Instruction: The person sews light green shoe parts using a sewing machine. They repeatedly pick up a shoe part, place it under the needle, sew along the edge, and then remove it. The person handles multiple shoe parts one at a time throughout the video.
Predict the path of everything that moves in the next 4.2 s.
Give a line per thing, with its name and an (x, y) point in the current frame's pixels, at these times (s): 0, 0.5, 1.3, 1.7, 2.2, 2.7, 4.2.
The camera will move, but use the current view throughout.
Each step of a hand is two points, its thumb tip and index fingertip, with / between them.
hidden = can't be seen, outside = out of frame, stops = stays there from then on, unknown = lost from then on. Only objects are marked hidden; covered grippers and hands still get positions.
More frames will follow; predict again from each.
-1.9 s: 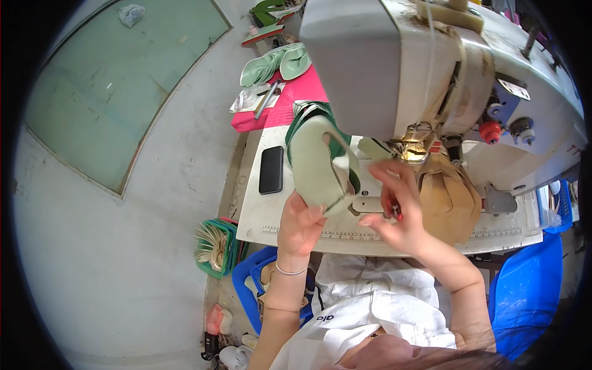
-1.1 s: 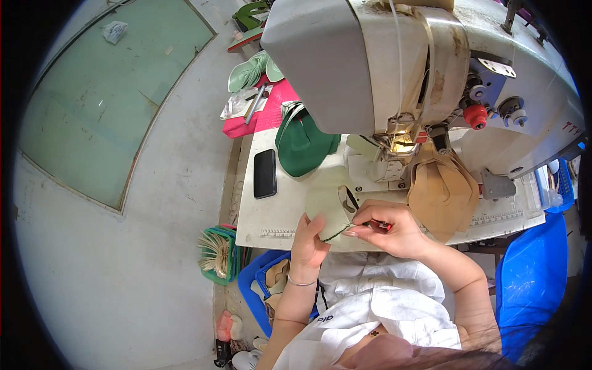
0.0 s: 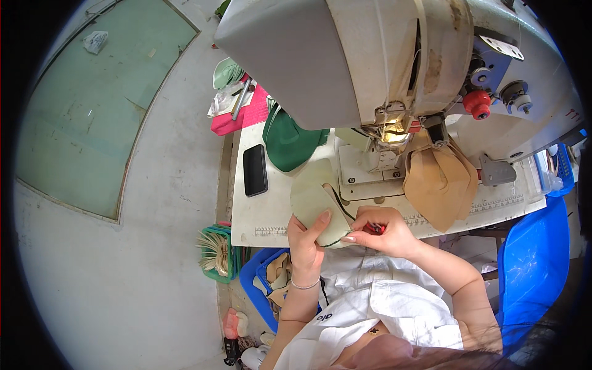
light green shoe upper: (317, 199) (325, 195) (339, 185) (331, 190) (333, 192) (338, 188) (368, 165)
red thread snips: (374, 228) (378, 232) (372, 223) (377, 228) (397, 225) (397, 222) (408, 185)
left hand: (327, 213)/(319, 195) (338, 226)/(332, 204) (346, 202)/(339, 181) (329, 211)/(319, 192) (346, 205)/(346, 196) (344, 204)/(342, 191) (353, 143)/(352, 133)
right hand: (353, 239)/(351, 232) (359, 238)/(356, 231) (355, 229)/(351, 221) (369, 232)/(361, 225) (377, 225)/(377, 220) (375, 226)/(377, 219) (388, 178)/(385, 175)

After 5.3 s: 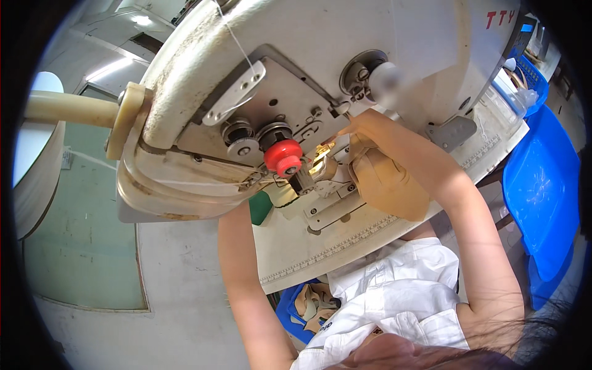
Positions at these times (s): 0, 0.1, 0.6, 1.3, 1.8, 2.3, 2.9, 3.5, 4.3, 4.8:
light green shoe upper: (282, 195) (279, 198) (280, 198) (309, 219) (309, 218) (309, 220) (307, 217) (315, 223) (317, 206) (318, 219)
red thread snips: hidden hidden (355, 136) (348, 209) (347, 203) (352, 221) (347, 209) (351, 209) (342, 189) (337, 195)
left hand: (240, 163)/(238, 162) (238, 165)/(236, 165) (236, 168)/(234, 169) (303, 197)/(302, 188) (300, 194)/(301, 188) (301, 199)/(303, 196) (303, 204)/(304, 199) (310, 206)/(311, 199) (298, 194)/(290, 176) (297, 206)/(300, 195)
right hand: (308, 134)/(309, 137) (309, 136)/(309, 139) (343, 152)/(340, 156) (325, 214)/(334, 224) (324, 210)/(327, 212) (328, 228)/(331, 230) (323, 215)/(324, 217) (327, 217)/(327, 220) (321, 193)/(318, 197) (320, 200)/(329, 193)

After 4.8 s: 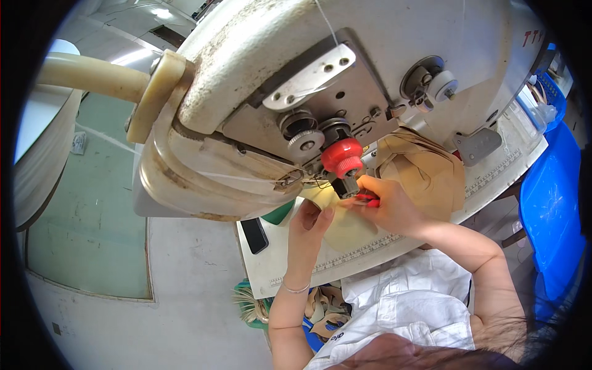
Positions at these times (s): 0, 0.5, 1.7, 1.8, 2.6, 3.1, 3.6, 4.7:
light green shoe upper: (344, 222) (355, 216) (324, 210) (329, 206) (339, 209) (333, 205) (332, 205) (328, 215)
red thread snips: (366, 199) (376, 177) (372, 193) (371, 190) (373, 184) (370, 186) (372, 191) (368, 219)
left hand: (325, 207)/(327, 196) (329, 197)/(330, 191) (306, 207)/(313, 198) (309, 206)/(319, 199) (326, 197)/(320, 186) (323, 202)/(324, 190) (318, 193)/(318, 184) (327, 203)/(328, 196)
right hand: (349, 203)/(357, 196) (357, 192)/(361, 199) (351, 199)/(356, 212) (351, 200)/(358, 211) (352, 195)/(360, 200) (348, 194)/(359, 201) (353, 200)/(357, 205) (346, 223)/(350, 223)

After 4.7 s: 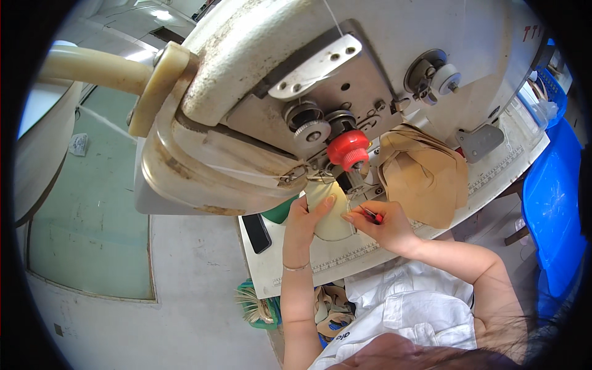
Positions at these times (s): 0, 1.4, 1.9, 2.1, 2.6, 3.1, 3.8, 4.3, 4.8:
light green shoe upper: (332, 213) hidden hidden hidden (312, 186) stops
light green shoe upper: (278, 212) (278, 212) (278, 212) (278, 212) (278, 212) (267, 189) (313, 247) (318, 245) (297, 227)
tan shoe lining piece: (425, 183) (423, 185) (425, 187) (426, 189) (481, 203) (454, 241) (348, 278) (325, 263) (332, 275)
red thread snips: (372, 216) (415, 157) (415, 161) (417, 165) (447, 179) (486, 202) (326, 234) (334, 221) (311, 224)
left hand: (331, 201)/(331, 194) (280, 146)/(287, 144) (327, 210)/(329, 208) (393, 188)/(395, 168) (367, 206)/(366, 189) (278, 206)/(283, 204) (374, 288)/(369, 265) (364, 312)/(365, 298) (277, 245)/(293, 236)
right hand: (350, 220)/(354, 221) (401, 155)/(395, 164) (403, 161)/(399, 169) (409, 166)/(410, 172) (505, 175)/(491, 164) (482, 218)/(459, 207) (321, 242)/(329, 253) (322, 233)/(319, 226) (315, 227)/(304, 214)

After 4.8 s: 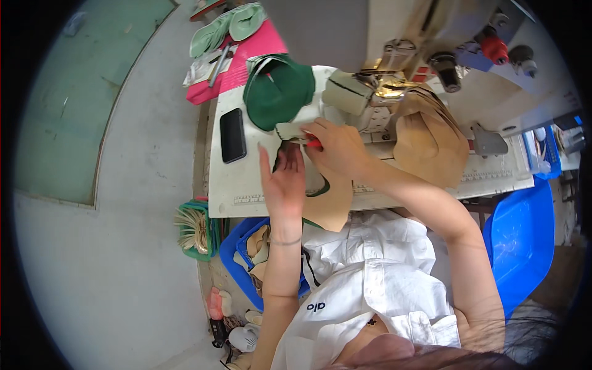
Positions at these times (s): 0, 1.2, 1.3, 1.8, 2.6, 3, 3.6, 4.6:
light green shoe upper: (294, 139) (284, 160) (287, 165) (293, 166) (306, 148) (354, 125) (352, 121) hidden
tan shoe lining piece: (328, 199) (303, 153) (310, 161) (313, 163) (327, 153) hidden hidden hidden
red thread snips: (310, 142) (355, 186) (355, 194) (355, 198) (387, 193) (412, 154) (402, 144) hidden
left hand: (264, 152)/(284, 147) (306, 205)/(292, 171) (310, 204)/(294, 173) (310, 211)/(295, 180) (315, 165)/(309, 153) (356, 115)/(352, 109) (341, 100)/(336, 86) unknown
right hand: (313, 146)/(306, 128) (337, 202)/(329, 188) (336, 204)/(328, 190) (339, 208)/(331, 196) (367, 199)/(363, 190) (388, 153)/(387, 153) (381, 136)/(376, 135) (416, 85)/(415, 87)

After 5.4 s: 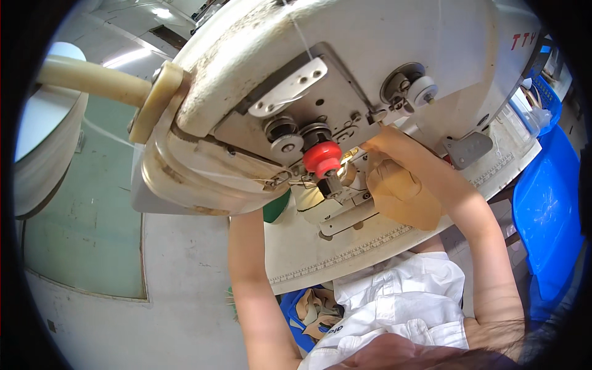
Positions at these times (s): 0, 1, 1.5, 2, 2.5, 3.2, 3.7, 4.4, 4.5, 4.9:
light green shoe upper: (308, 197) (325, 216) (323, 221) (325, 221) (321, 224) (323, 221) (331, 225) (334, 213) (337, 213) (341, 227)
red thread snips: hidden (365, 214) (365, 221) (368, 211) (364, 223) (365, 221) (367, 212) (361, 191) stops
left hand: (245, 153)/(246, 148) (321, 199)/(320, 191) (316, 199)/(317, 192) (321, 197)/(320, 192) (319, 206)/(320, 199) (329, 217)/(329, 212) (328, 210)/(327, 202) (314, 193)/(306, 178) (308, 194)/(302, 178) (307, 196)/(307, 185)
right hand: (346, 138)/(353, 149) (342, 215)/(345, 219) (340, 226)/(342, 228) (344, 217)/(342, 218) (338, 229)/(339, 229) (344, 229)/(342, 230) (345, 218)/(346, 226) (340, 194)/(344, 209) (341, 198)/(346, 212) (341, 199)/(344, 202)

